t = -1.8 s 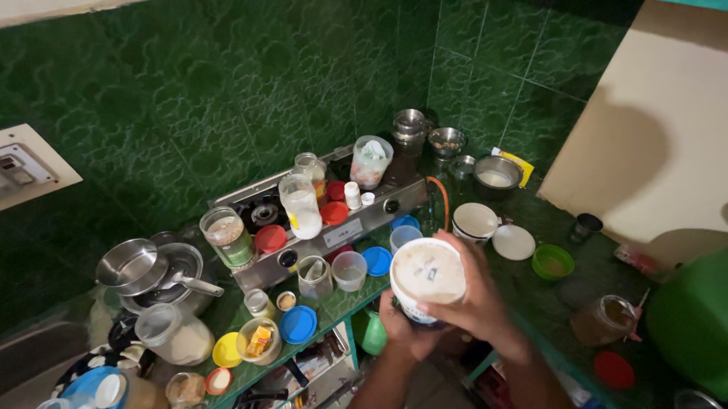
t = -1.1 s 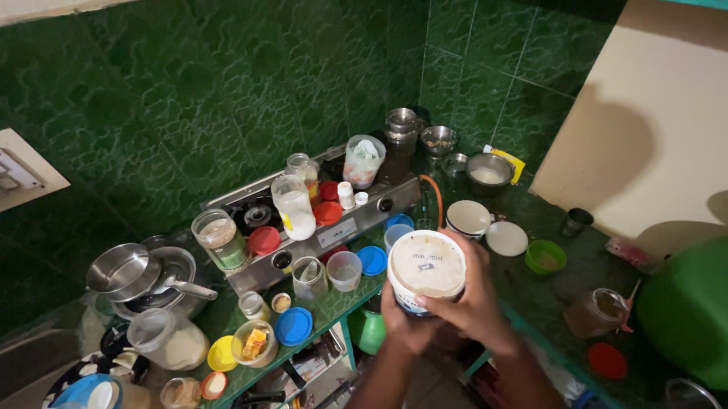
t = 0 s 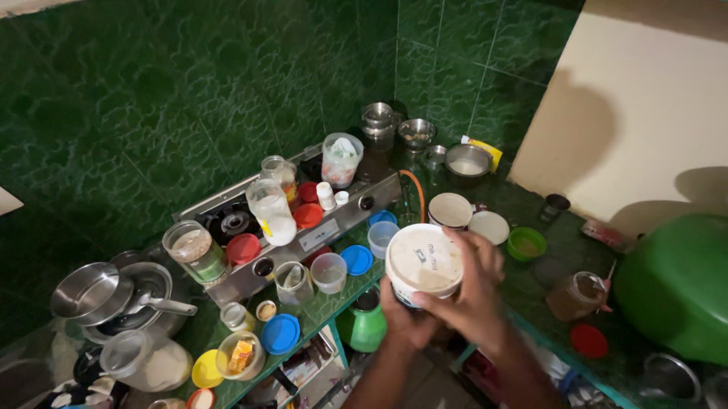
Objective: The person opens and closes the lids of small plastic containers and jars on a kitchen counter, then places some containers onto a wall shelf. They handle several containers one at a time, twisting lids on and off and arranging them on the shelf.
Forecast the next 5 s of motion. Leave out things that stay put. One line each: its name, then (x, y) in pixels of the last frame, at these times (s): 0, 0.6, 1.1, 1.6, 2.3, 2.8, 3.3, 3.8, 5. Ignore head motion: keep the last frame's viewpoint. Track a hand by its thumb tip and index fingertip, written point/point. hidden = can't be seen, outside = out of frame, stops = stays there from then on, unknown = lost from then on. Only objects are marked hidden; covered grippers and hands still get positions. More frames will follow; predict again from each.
white plastic tub with printed lid: (424, 265) (425, 269) (422, 271) (413, 264) (398, 283) (392, 291) (377, 281) (374, 312) (413, 304)
left hand: (388, 268)/(425, 248) (394, 255)/(440, 255) (394, 259)/(432, 263) (386, 268)/(418, 249) (377, 270)/(409, 254) (378, 275)/(403, 264) (354, 286)/(385, 262) (359, 289)/(398, 295) (384, 291)/(422, 286)
right hand: (415, 297)/(453, 229) (425, 307)/(441, 221) (418, 304)/(435, 218) (397, 291)/(438, 227) (390, 306)/(406, 229) (378, 320)/(386, 246) (348, 296)/(386, 246) (373, 356)/(355, 272) (428, 344)/(422, 255)

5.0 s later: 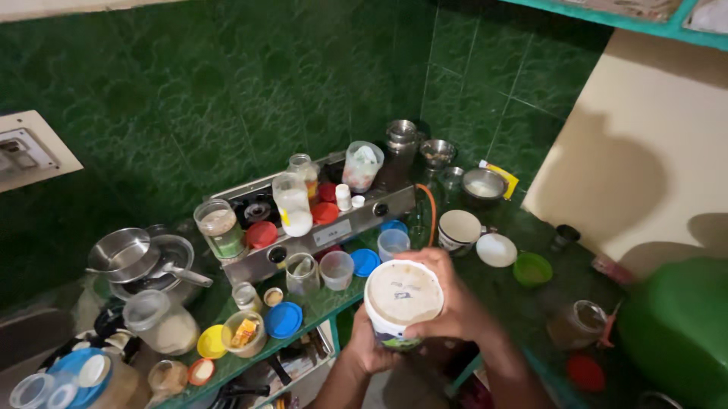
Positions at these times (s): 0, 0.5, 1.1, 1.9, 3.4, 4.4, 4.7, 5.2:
white plastic tub with printed lid: (404, 301) (400, 278) (404, 275) (399, 270) (380, 278) (371, 274) (370, 267) (414, 276)
left hand: (380, 289)/(417, 289) (371, 289)/(404, 268) (378, 272)/(420, 277) (371, 268)/(413, 266) (357, 284)/(394, 267) (357, 268)/(395, 264) (356, 268)/(391, 258) (377, 280)/(408, 267)
right hand: (409, 335)/(416, 254) (381, 293)/(429, 250) (404, 299)/(423, 234) (397, 301)/(411, 228) (363, 297)/(406, 249) (375, 304)/(381, 232) (365, 293)/(395, 229) (467, 285)/(442, 274)

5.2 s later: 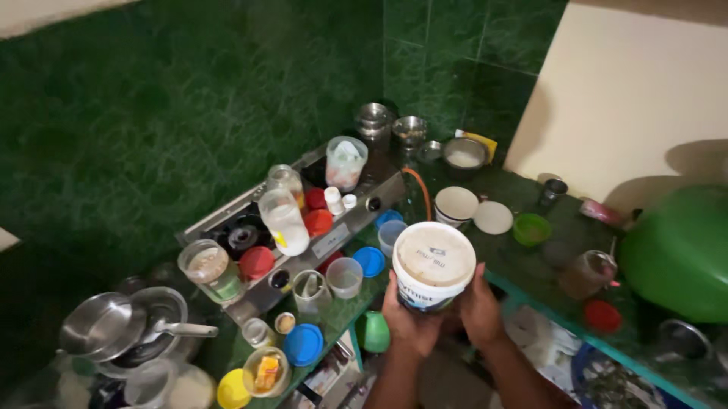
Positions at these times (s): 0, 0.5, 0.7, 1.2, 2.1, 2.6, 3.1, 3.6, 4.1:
white plastic tub with printed lid: (433, 264) (510, 253) (544, 247) (554, 256) (542, 250) (544, 252) (537, 249) stops
left hand: (391, 273)/(421, 252) (469, 252)/(487, 246) (500, 240)/(526, 234) (526, 243)/(540, 245) (518, 238)/(529, 246) (525, 242)/(529, 252) (549, 234)/(546, 243) (514, 216)/(507, 216) (462, 191)/(454, 194)
right hand: (483, 260)/(454, 252) (562, 266)/(530, 255) (595, 256)/(571, 242) (604, 266)/(596, 262) (577, 254)/(555, 255) (568, 259)/(556, 269) (568, 253)/(560, 262) (556, 229)/(541, 229) (503, 193)/(495, 201)

